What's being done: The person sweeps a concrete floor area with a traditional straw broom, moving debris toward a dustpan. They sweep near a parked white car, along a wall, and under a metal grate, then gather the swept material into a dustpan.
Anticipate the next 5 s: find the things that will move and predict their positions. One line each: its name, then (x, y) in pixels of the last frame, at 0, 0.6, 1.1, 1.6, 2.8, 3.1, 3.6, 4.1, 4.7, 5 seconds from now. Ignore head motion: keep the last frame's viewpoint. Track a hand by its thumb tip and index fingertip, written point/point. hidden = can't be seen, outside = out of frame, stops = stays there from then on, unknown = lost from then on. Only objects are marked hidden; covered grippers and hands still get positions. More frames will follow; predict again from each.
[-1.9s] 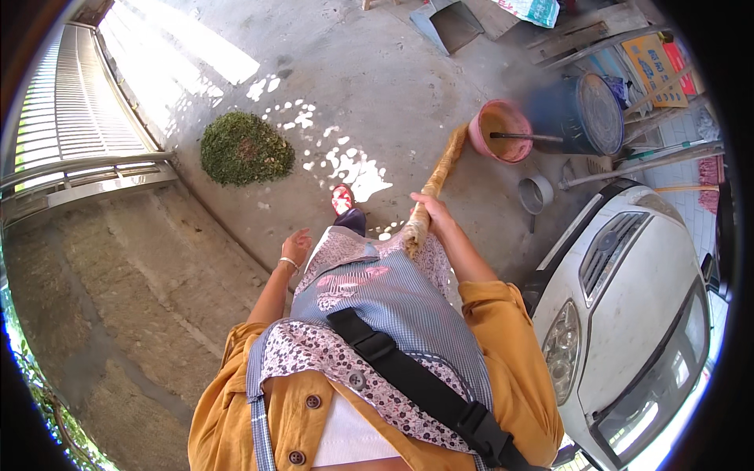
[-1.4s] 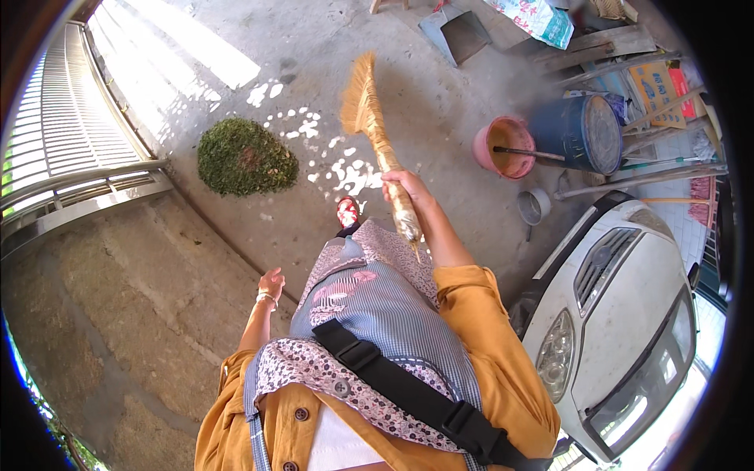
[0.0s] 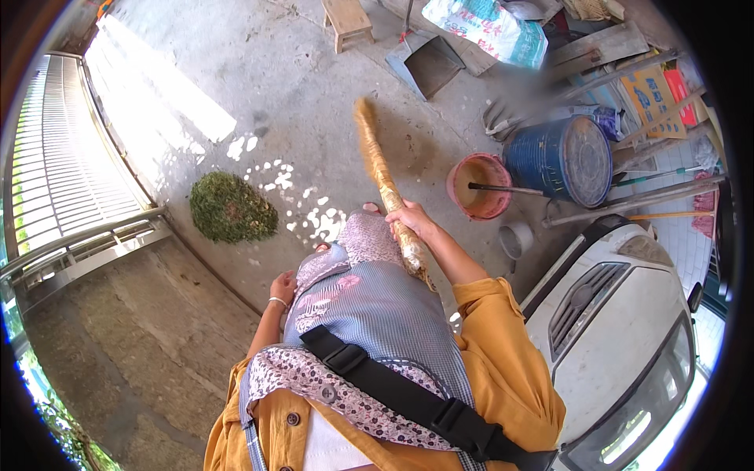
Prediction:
straw broom: (384, 179) (387, 166) (457, 184) (480, 123) (475, 116) (493, 103) (485, 78) (459, 79) (402, 98) (442, 116)
long-handled metal dustpan: (426, 65) (426, 65) (426, 65) (426, 65) (412, 66) (373, 92) (318, 177) (335, 237) (349, 244) (342, 238)
left hand: (294, 280)/(292, 272) (302, 273)/(300, 264) (301, 204)/(301, 194) (372, 38)/(376, 32) (415, 6)/outside (370, 36)/(348, 31) (307, 187)/(288, 211) (310, 295)/(318, 311) (332, 315)/(343, 327) (342, 313)/(353, 324)
right hand: (391, 217)/(391, 206) (400, 209)/(399, 191) (445, 220)/(450, 207) (464, 157)/(469, 150) (466, 156)/(480, 142) (504, 149)/(507, 131) (512, 119)/(508, 99) (503, 114)/(496, 94) (430, 126)/(425, 114) (449, 140)/(449, 132)

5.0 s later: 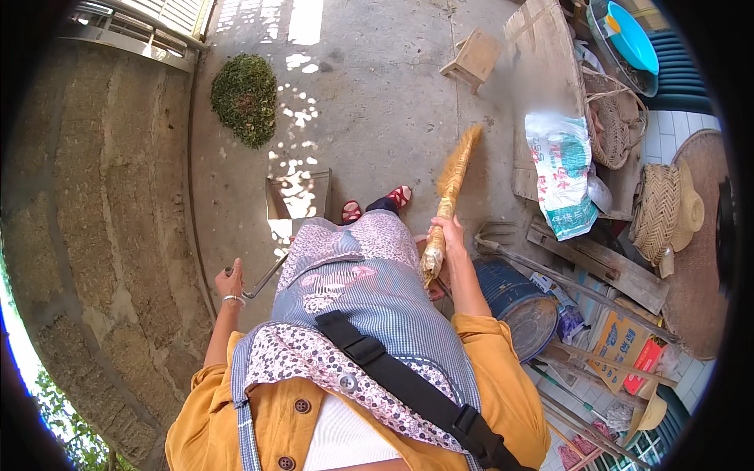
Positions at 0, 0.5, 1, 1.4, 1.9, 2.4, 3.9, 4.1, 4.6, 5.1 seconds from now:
straw broom: (449, 198) (412, 141) (426, 131) (397, 158) (424, 62) (406, 64) (423, 35) (422, 30) (426, 23) (425, 18)
long-handled metal dustpan: (297, 200) (289, 202) (292, 214) (299, 224) (317, 215) (326, 186) (332, 125) (330, 123) (322, 125) (309, 127)
left hand: (236, 259)/(237, 274) (234, 259)/(236, 275) (241, 272)/(245, 286) (250, 301)/(258, 314) (257, 293)/(265, 307) (278, 253)/(283, 271) (287, 135)/(286, 150) (298, 154)/(297, 168) (289, 165)/(286, 173) (290, 168)/(286, 173)
right hand: (433, 219)/(441, 213) (405, 180)/(411, 168) (436, 173)/(445, 153) (458, 186)/(438, 163) (464, 95)/(450, 74) (439, 79)/(428, 67) (433, 64)/(438, 59) (424, 53)/(434, 52) (428, 40)/(438, 43) (428, 34)/(438, 39)

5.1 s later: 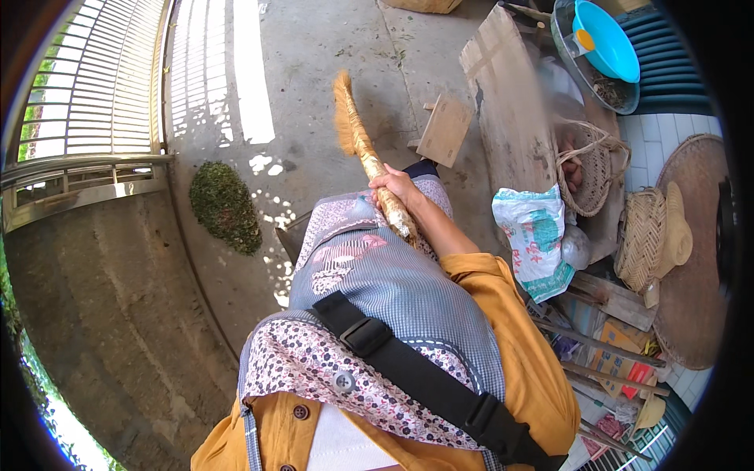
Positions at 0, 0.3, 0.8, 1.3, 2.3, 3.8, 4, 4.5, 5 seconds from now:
straw broom: (365, 151) (381, 146) (383, 142) (385, 159) (367, 135) (452, 95) (481, 108) (481, 90) (450, 68)
long-handled metal dustpan: (292, 235) (301, 229) (293, 231) (305, 229) (306, 227) (307, 223) (312, 216) (319, 207) (313, 209)
left hand: (288, 317)/(287, 319) (287, 319)/(284, 320) (285, 310)/(281, 309) (285, 314)/(279, 309) (291, 322)/(284, 313) (293, 316)/(287, 310) (280, 302)/(275, 295) (270, 282)/(265, 278) (273, 287)/(269, 283)
right hand: (371, 185)/(386, 164) (382, 182)/(399, 162) (384, 177)/(397, 157) (388, 202)/(404, 180) (365, 171)/(371, 159) (477, 166)/(483, 141) (485, 165)/(494, 147) (495, 140)/(500, 128) (470, 112)/(472, 101)

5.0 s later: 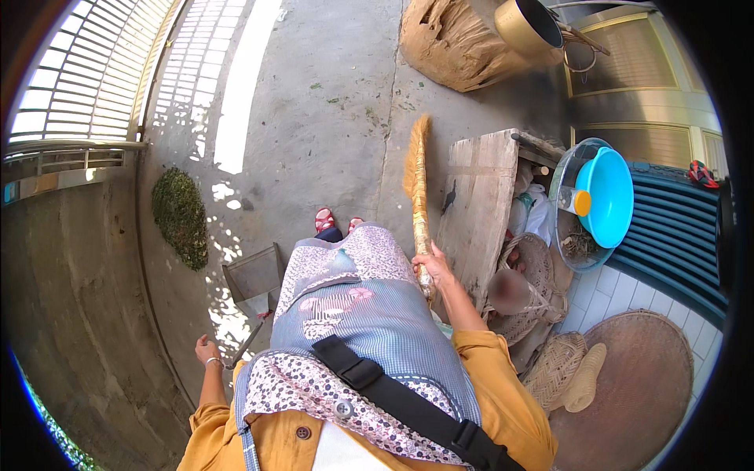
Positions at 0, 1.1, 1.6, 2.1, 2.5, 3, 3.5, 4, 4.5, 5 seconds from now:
straw broom: (419, 200) (430, 158) (476, 117) (460, 121) (500, 119) (433, 126) (437, 132) (426, 108) (435, 105) (422, 95)
long-handled metal dustpan: (253, 280) (257, 277) (264, 268) (276, 262) (275, 259) (276, 262) (268, 267) (271, 272) (280, 270) (283, 265)
left hand: (208, 343)/(205, 336) (222, 357)/(221, 351) (248, 351)/(248, 348) (249, 341)/(249, 340) (251, 337)/(252, 336) (241, 332)/(243, 331) (238, 333)/(240, 334) (249, 345)/(250, 347) (267, 346)/(269, 347) (270, 340)/(274, 339)
right hand: (414, 260)/(425, 240) (417, 196)/(420, 191) (450, 116)/(453, 121) (453, 137)/(451, 139) (476, 123)/(478, 127) (428, 163)/(431, 160) (416, 162)/(435, 157) (428, 160)/(440, 140) (442, 149)/(451, 131) (421, 131)/(433, 117)

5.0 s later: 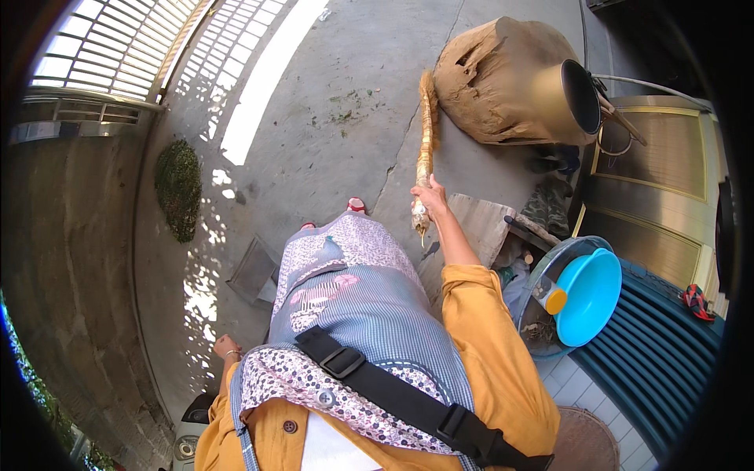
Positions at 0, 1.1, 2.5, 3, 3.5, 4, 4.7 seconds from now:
straw broom: (425, 151) (366, 182) (299, 261) (336, 213) (389, 163) (377, 195) (323, 165)
long-handled metal dustpan: (253, 273) (249, 284) (247, 293) (255, 291) (280, 274) (292, 260) (284, 261)
left hand: (225, 337)/(229, 337) (227, 341)/(228, 336) (233, 344)/(232, 340) (243, 346)/(242, 344) (252, 340)/(251, 340) (265, 332)/(267, 333) (266, 326)/(260, 328)
right hand: (412, 190)/(431, 175) (367, 234)/(386, 210) (346, 296)/(342, 267) (397, 253)/(386, 224) (456, 182)/(445, 161) (448, 216)/(431, 195) (381, 198)/(370, 173)

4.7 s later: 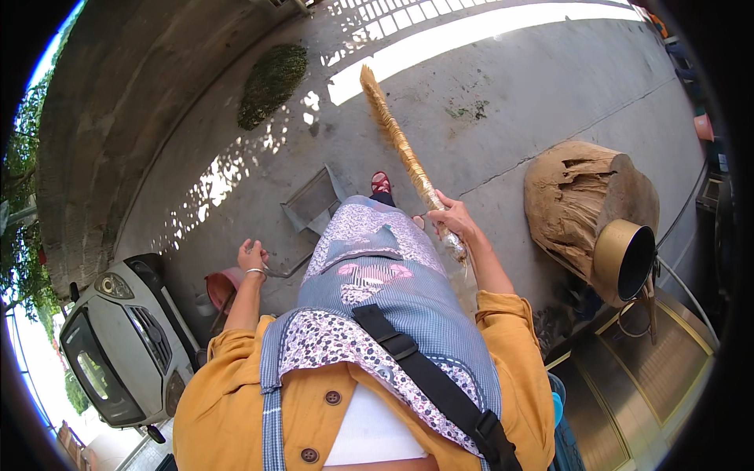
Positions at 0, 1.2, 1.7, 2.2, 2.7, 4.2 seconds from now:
straw broom: (406, 155) (350, 113) (383, 111) (423, 96) (493, 91) (399, 81)
long-handled metal dustpan: (313, 204) (301, 190) (321, 204) (329, 201) (334, 197) hidden
left hand: (257, 240)/(251, 239) (272, 258)/(271, 255) (288, 273)/(286, 270) (307, 276)/(306, 274) (307, 260)/(301, 255) (266, 83)/(270, 81)
right hand: (430, 217)/(436, 192) (375, 137)/(374, 137) (417, 137)/(414, 130) (462, 146)/(462, 131) (526, 132)/(526, 122) (356, 80)/(378, 89)

